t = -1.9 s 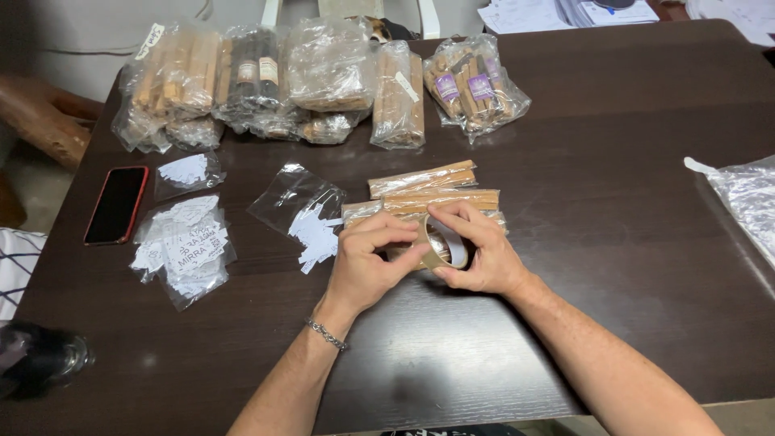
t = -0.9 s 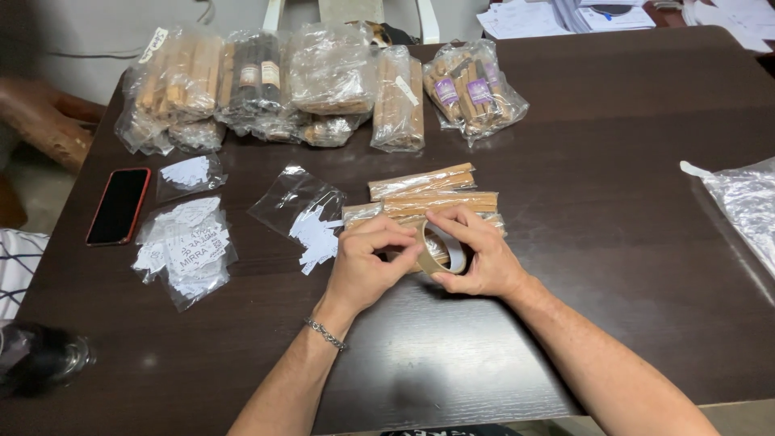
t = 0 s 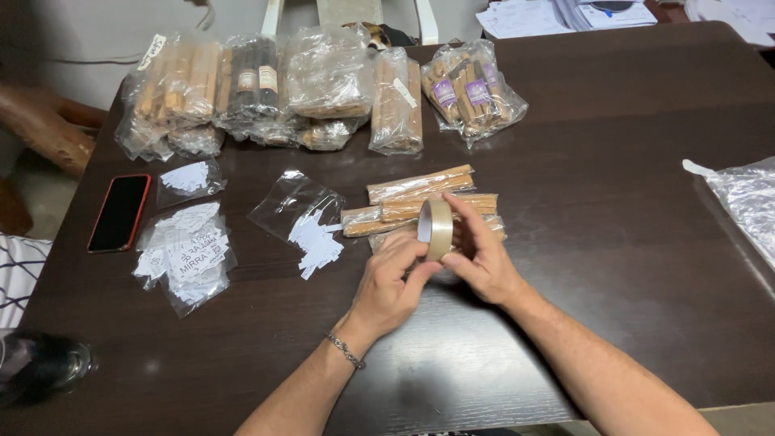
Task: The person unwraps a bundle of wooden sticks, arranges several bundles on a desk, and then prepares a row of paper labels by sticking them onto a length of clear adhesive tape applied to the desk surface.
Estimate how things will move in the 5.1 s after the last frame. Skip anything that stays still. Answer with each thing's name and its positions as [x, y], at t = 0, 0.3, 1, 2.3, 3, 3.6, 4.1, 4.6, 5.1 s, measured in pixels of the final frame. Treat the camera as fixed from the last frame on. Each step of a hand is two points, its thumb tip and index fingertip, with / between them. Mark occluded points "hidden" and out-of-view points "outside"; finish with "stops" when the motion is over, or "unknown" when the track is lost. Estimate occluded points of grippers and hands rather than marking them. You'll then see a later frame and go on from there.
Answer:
roll of clear adhesive tape: [436, 229] [428, 234] [423, 236] [424, 242] [447, 253] [449, 264] [444, 275] [441, 281] [434, 288]
left hand: [439, 263]/[435, 263] [434, 259]/[431, 257] [432, 259]/[430, 258] [426, 257]/[428, 263] [453, 279]/[447, 284] [444, 264]/[433, 260] [434, 256]/[442, 239] [429, 262]/[440, 249] [428, 263]/[441, 247]
right hand: [443, 254]/[444, 194] [456, 226]/[447, 214] [454, 226]/[446, 229] [449, 231]/[440, 221] [468, 214]/[466, 226] [473, 209]/[465, 220] [488, 216]/[478, 215] unknown

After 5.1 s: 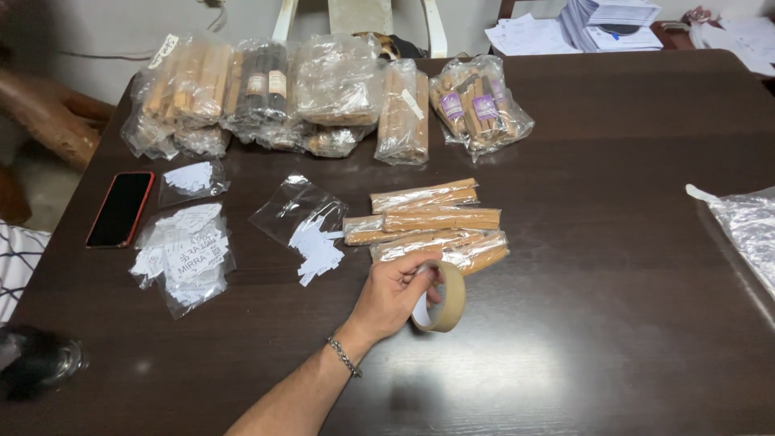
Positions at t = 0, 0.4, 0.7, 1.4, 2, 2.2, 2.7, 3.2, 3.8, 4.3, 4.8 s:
roll of clear adhesive tape: [437, 296] [443, 320] [445, 330] [548, 372] [547, 369] [546, 368] [566, 372] [584, 375] [586, 381] [570, 377] [570, 372]
wrapped packet of wooden sticks: [424, 196] [424, 196] [424, 196] [424, 196] [424, 196] [424, 196] [424, 196] [424, 196] [462, 204] [515, 235] [515, 235]
wrapped packet of wooden sticks: [442, 219] [442, 219] [442, 219] [454, 225] [437, 240] [438, 239] [468, 247] [428, 286] [408, 267] [416, 274] [450, 238]
wrapped packet of wooden sticks: [369, 229] [369, 229] [369, 229] [360, 231] [420, 219] [424, 220] [431, 229] [448, 257] [450, 265] [436, 264] [486, 237]
wrapped packet of wooden sticks: [423, 243] [423, 243] [423, 243] [450, 246] [441, 270] [441, 270] [467, 273] [407, 309] [393, 275] [375, 221] [431, 210]
wrapped packet of wooden sticks: [464, 254] [464, 254] [464, 254] [459, 264] [467, 302] [467, 302] [482, 300] [390, 263] [370, 261] [355, 239] [411, 215]
left hand: [433, 271]/[445, 255] [442, 290]/[462, 286] [449, 299]/[465, 307] [420, 247]/[429, 230] [409, 258]/[405, 236] [448, 293]/[423, 218] [488, 330]/[472, 235] [383, 298]/[446, 291] [461, 223]/[488, 233] [460, 333]/[441, 241] [462, 306]/[458, 237]

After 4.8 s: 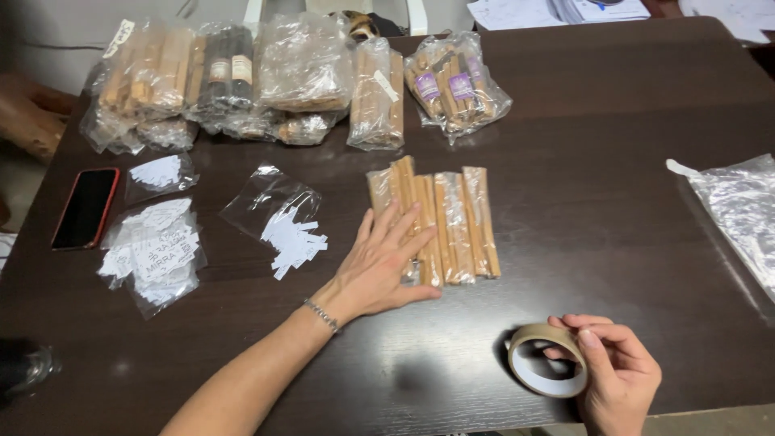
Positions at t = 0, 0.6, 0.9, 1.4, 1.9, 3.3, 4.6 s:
roll of clear adhesive tape: [547, 360] [546, 360] [540, 361] [477, 361] [458, 374] [263, 329] [251, 346]
wrapped packet of wooden sticks: [427, 228] [433, 222] [409, 204] [410, 212] stops
wrapped packet of wooden sticks: [407, 200] [393, 198] [390, 188] [389, 214] stops
wrapped packet of wooden sticks: [386, 206] [369, 212] [357, 194] [362, 213] stops
left hand: [439, 297]/[434, 227] [444, 294]/[453, 246] [430, 276]/[431, 232] [492, 424]/[465, 364] [456, 421]/[434, 410] [233, 326]/[248, 309] [237, 332]/[220, 311]
right hand: [582, 332]/[576, 338] [582, 334]/[577, 340] [573, 334]/[568, 340] [500, 322]/[493, 324] [505, 346]/[501, 351] [575, 310]/[590, 290] [600, 345]/[616, 316]

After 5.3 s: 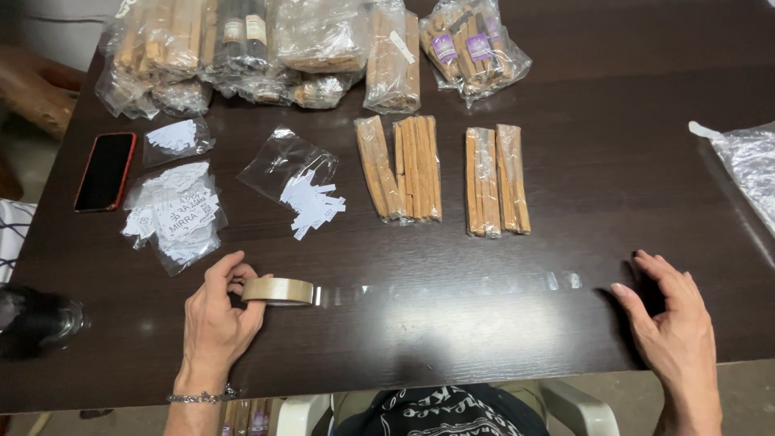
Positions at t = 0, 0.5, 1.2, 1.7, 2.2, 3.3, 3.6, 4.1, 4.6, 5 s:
small white paper label: hidden hidden hidden hidden [282, 204] [279, 183] [290, 185] [405, 263] [459, 334] [475, 316]
left hand: [262, 285]/[238, 256] [266, 297]/[237, 253] [285, 230]/[284, 211] [281, 214]/[287, 210] [267, 201]/[274, 194] [270, 180]/[274, 187] [292, 182]/[290, 185] [402, 271]/[401, 280] [454, 332]/[445, 348] [442, 310]/[440, 308]
right hand: [617, 290]/[634, 261] [619, 289]/[635, 260] [618, 288]/[635, 258] [617, 287]/[632, 261] [617, 287]/[633, 258] [647, 281]/[658, 257] [665, 279]/[673, 261] [513, 327]/[514, 294] [468, 341]/[461, 338] [492, 326]/[488, 324]

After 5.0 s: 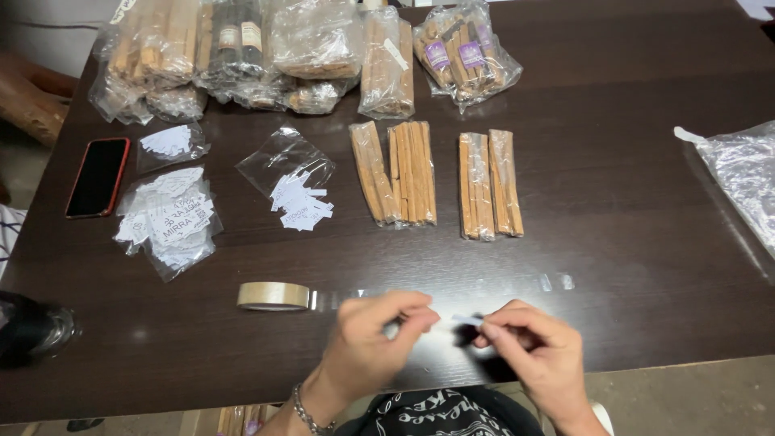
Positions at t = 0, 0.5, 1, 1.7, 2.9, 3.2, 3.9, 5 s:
small white paper label: [467, 321] [472, 327] [452, 299] [500, 307] [553, 279] [553, 281] [549, 279] [541, 280]
left hand: [435, 315]/[433, 313] [461, 324]/[453, 336] [448, 304]/[450, 305] [507, 308]/[503, 312] [557, 280]/[572, 250] [555, 282]/[572, 250] [554, 279]/[569, 250] [518, 286]/[556, 261]
right hand: [485, 330]/[480, 329] [484, 333]/[478, 327] [510, 324]/[503, 300] [638, 299]/[642, 287] [554, 320]/[583, 271] [549, 323]/[578, 274] [546, 324]/[569, 276] [545, 320]/[567, 276]

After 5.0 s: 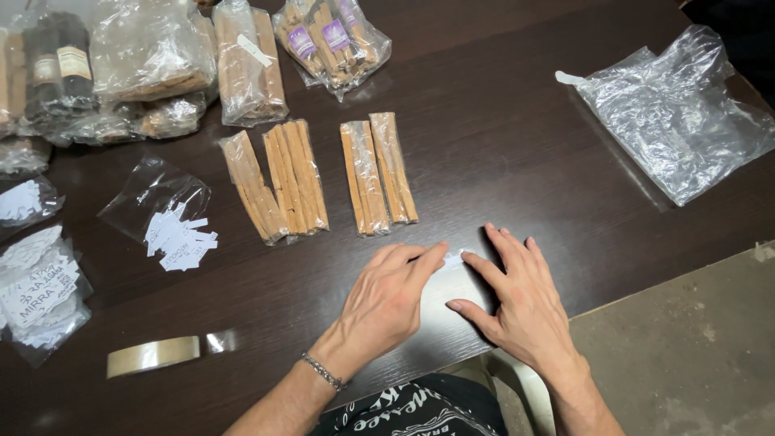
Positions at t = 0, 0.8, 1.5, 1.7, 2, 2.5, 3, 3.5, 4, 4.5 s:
roll of clear adhesive tape: [154, 356] [142, 361] [128, 367] [114, 373] [63, 396] stops
small white paper label: hidden hidden hidden hidden hidden hidden [182, 219] [276, 269] [376, 354] [357, 342]
left hand: [413, 280]/[444, 247] [241, 307]/[218, 268] [198, 343]/[193, 334] [197, 342]/[189, 334] [177, 326]/[166, 297] [199, 252]/[199, 247] [176, 221]/[191, 206] [252, 260]/[271, 254] [365, 354]/[367, 327] [358, 329]/[363, 333]
right hand: [449, 306]/[464, 255] [471, 282]/[472, 256] [467, 277]/[477, 245] [467, 277]/[476, 245] [466, 277]/[476, 243] [470, 276]/[478, 246] [470, 275]/[477, 243] [438, 297]/[430, 269] [380, 350]/[382, 345] [409, 344]/[409, 336]

